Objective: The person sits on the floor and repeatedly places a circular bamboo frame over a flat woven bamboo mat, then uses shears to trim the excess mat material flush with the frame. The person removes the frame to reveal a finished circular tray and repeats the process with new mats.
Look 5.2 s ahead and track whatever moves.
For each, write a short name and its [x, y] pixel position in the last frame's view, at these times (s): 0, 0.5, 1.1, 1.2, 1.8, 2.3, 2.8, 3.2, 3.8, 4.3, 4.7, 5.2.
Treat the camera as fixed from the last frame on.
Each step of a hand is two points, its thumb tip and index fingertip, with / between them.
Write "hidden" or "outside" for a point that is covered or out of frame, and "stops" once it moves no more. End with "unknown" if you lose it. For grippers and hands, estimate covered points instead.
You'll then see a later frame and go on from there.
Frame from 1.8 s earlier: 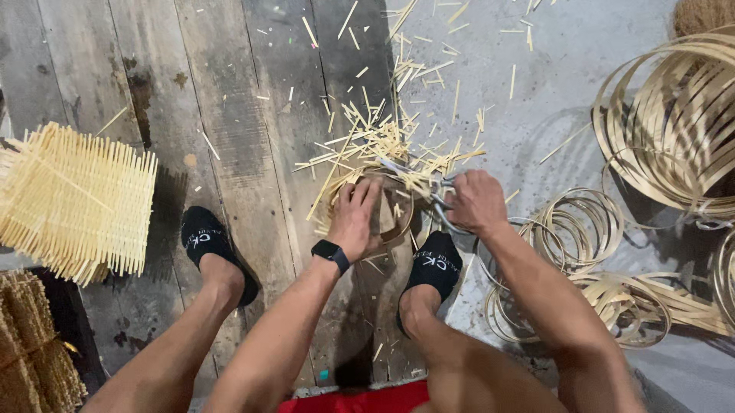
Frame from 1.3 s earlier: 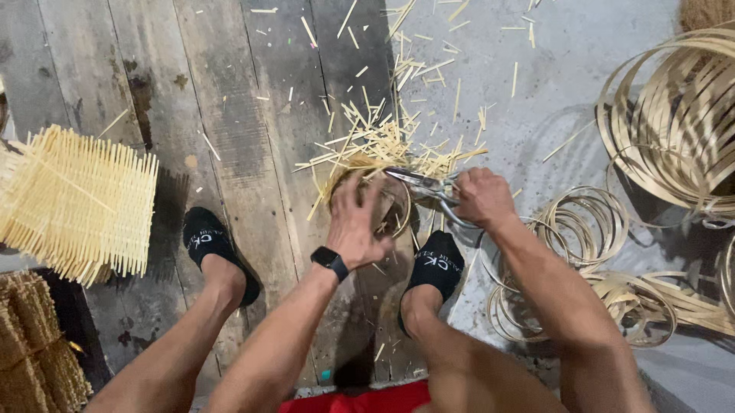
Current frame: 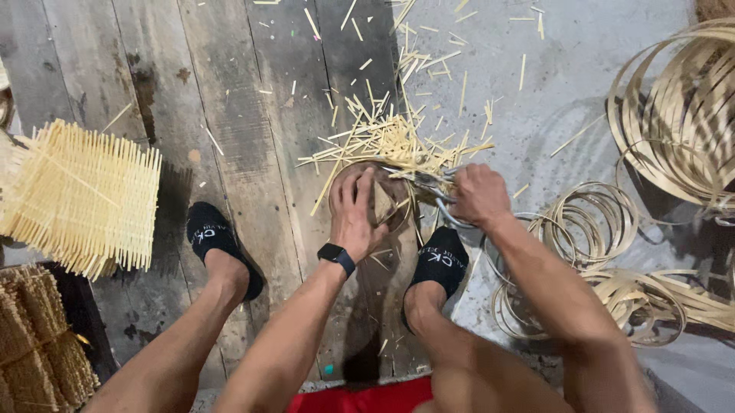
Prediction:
metal shears: [432, 186] [433, 187] [473, 169] [498, 157] [506, 155] stops
round wooden mold with block handle: [382, 203] [384, 203] [380, 211] [380, 210] [384, 227] [381, 223] [378, 203] [379, 199] [401, 204] [446, 213] [385, 197] [355, 191]
round woven bamboo tray: [372, 202] [374, 203] [371, 208] [376, 212] [386, 223] [381, 224] [379, 208] [377, 203] [365, 193] [245, 45] outside outside
square woven bamboo mat: [83, 197] [83, 197] [83, 197] [83, 197] [83, 197] [83, 197] [83, 197] [83, 197] [83, 197] [83, 197] [83, 197] [72, 181]
left hand: [384, 227]/[369, 168] [372, 238]/[391, 180] [367, 244]/[390, 190] [390, 241]/[371, 186] [376, 185]/[372, 184] [346, 213]/[344, 214] [346, 224]/[345, 218] [366, 226]/[367, 227] [348, 185]/[355, 179] [206, 67]/[228, 71] [368, 187]/[374, 192] [167, 185]/[137, 173]
right hand: [448, 198]/[462, 180] [453, 196]/[466, 181] [467, 185]/[494, 184] [476, 178]/[521, 176] [402, 205]/[407, 205] [413, 219]/[411, 216] [410, 227]/[407, 230] [405, 224]/[406, 231] [406, 209]/[409, 197] [462, 216]/[451, 213] [416, 196]/[400, 187] [402, 192]/[399, 193]

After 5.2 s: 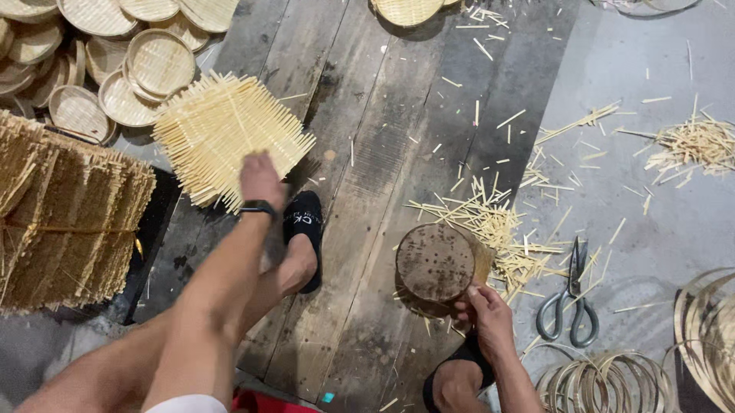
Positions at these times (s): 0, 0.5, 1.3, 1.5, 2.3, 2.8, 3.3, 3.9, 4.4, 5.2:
square woven bamboo mat: [233, 138] [437, 264] [433, 271] [438, 273] [437, 280] [438, 280] [443, 285] [450, 294] stops
thin bamboo ring: [564, 400] [564, 400] [564, 400] [564, 400] [564, 400] [564, 400] [563, 411] [604, 378] outside [482, 273]
left hand: [289, 177]/[276, 156] [405, 294]/[428, 281] [393, 257]/[388, 245] [398, 262]/[396, 229] [423, 286]/[477, 271] [424, 286]/[472, 266] [424, 292]/[448, 282] [523, 362]/[533, 348] [502, 312]/[519, 354] [422, 216]/[443, 229]
right hand: [472, 286]/[466, 285] [491, 283]/[479, 275] [465, 279]/[473, 270] [478, 286]/[502, 278] [442, 324]/[462, 315] [442, 324]/[460, 314] [570, 377]/[590, 378] [674, 401]/[675, 406] [520, 373]/[530, 365] [580, 286]/[535, 278]

